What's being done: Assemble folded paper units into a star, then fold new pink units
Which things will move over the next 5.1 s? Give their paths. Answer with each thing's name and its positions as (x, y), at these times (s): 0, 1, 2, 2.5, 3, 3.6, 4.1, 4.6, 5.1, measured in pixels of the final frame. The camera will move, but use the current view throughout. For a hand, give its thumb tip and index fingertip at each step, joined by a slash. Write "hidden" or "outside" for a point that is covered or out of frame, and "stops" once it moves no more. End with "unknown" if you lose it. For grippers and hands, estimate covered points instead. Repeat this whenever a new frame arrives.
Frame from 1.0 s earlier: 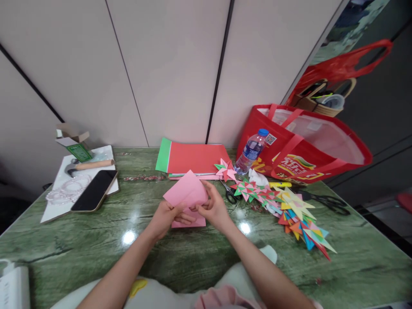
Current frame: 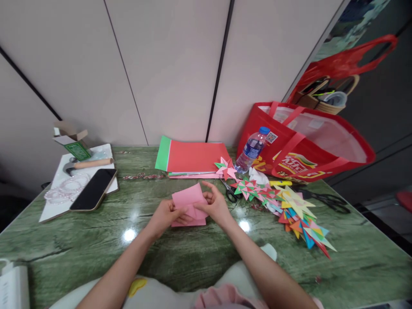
folded pink paper: (189, 198) (187, 202) (187, 215) (187, 217) (187, 218) (187, 220) (188, 223) (190, 227) (188, 226)
left hand: (192, 209)/(193, 209) (184, 199)/(186, 200) (186, 203)/(185, 210) unknown
right hand: (194, 205)/(202, 183) (194, 204)/(195, 197) (192, 207)/(187, 198) (192, 207)/(193, 201) (192, 210)/(194, 203) (191, 211)/(193, 205) (191, 207)/(191, 208) (191, 206)/(194, 210) (190, 210)/(194, 213)

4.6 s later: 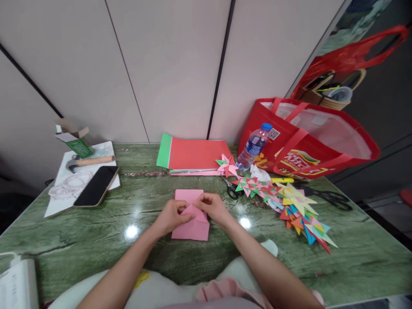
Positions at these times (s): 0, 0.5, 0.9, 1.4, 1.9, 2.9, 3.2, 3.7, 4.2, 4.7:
left hand: (195, 215)/(188, 219) (194, 213)/(183, 217) (193, 211)/(186, 214) (193, 210)/(188, 210) (193, 209)/(179, 213) (194, 211)/(176, 212) (195, 211)/(177, 211) (195, 210)/(178, 212) (195, 209)/(179, 213) (194, 208)/(181, 213)
right hand: (192, 202)/(196, 207) (191, 206)/(195, 209) (192, 208)/(194, 204) stops

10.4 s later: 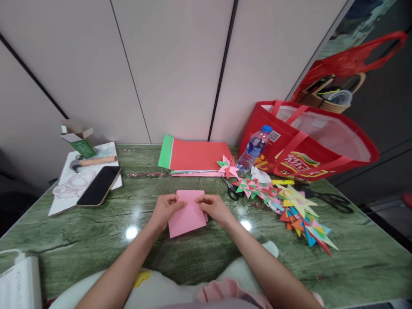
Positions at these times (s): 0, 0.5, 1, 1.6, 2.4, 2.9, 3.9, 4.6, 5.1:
folded pink paper: (187, 216) (188, 223) (192, 220) (199, 214) (198, 211) (198, 212) (192, 211) (193, 201) (194, 193)
left hand: (188, 202)/(182, 207) (193, 208)/(183, 214) (193, 207)/(184, 216) (182, 206)/(181, 215) (115, 180)/(100, 182) (120, 182)/(96, 183) (188, 198)/(185, 198) (191, 201)/(189, 194) (191, 205)/(193, 192)
right hand: (199, 206)/(194, 203) (194, 203)/(192, 201) (193, 204)/(195, 207) (204, 194)/(205, 196) (203, 195)/(204, 195) (201, 195)/(203, 197) (194, 203)/(199, 199) (201, 197)/(200, 197) (202, 201)/(196, 201)

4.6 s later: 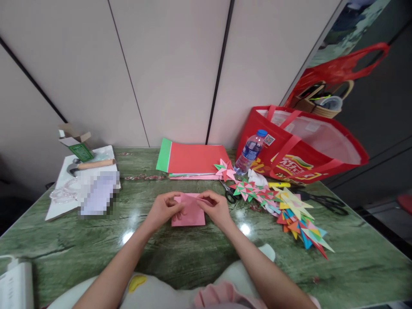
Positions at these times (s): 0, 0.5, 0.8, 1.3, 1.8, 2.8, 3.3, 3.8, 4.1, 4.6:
folded pink paper: (190, 204) (191, 196) (192, 192) stops

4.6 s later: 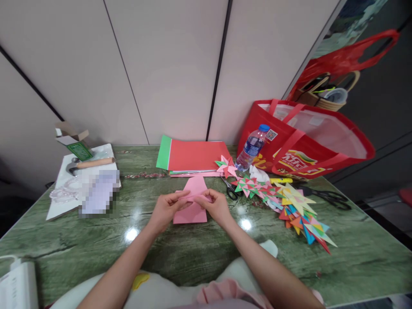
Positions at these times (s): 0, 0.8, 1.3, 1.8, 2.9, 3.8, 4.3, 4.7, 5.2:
folded pink paper: (196, 189) (196, 189) (195, 189) (195, 189) (196, 190) (187, 183) stops
yellow glue stick: (281, 180) (281, 180) (281, 180) (281, 180) (281, 180) (281, 180) (278, 173) (276, 167) (216, 181)
left hand: (189, 200)/(190, 192) (190, 201)/(190, 194) (190, 200)/(189, 195) (188, 199)/(188, 194) (188, 199)/(188, 194) (180, 193)/(178, 187) (179, 192)/(178, 186) stops
right hand: (195, 199)/(201, 201) (196, 198)/(204, 198) (196, 198)/(204, 198) (196, 197)/(206, 186) (195, 199)/(203, 189) (226, 182)/(225, 179) (269, 178)/(268, 178) (273, 170)/(275, 167) (222, 166)/(216, 161)

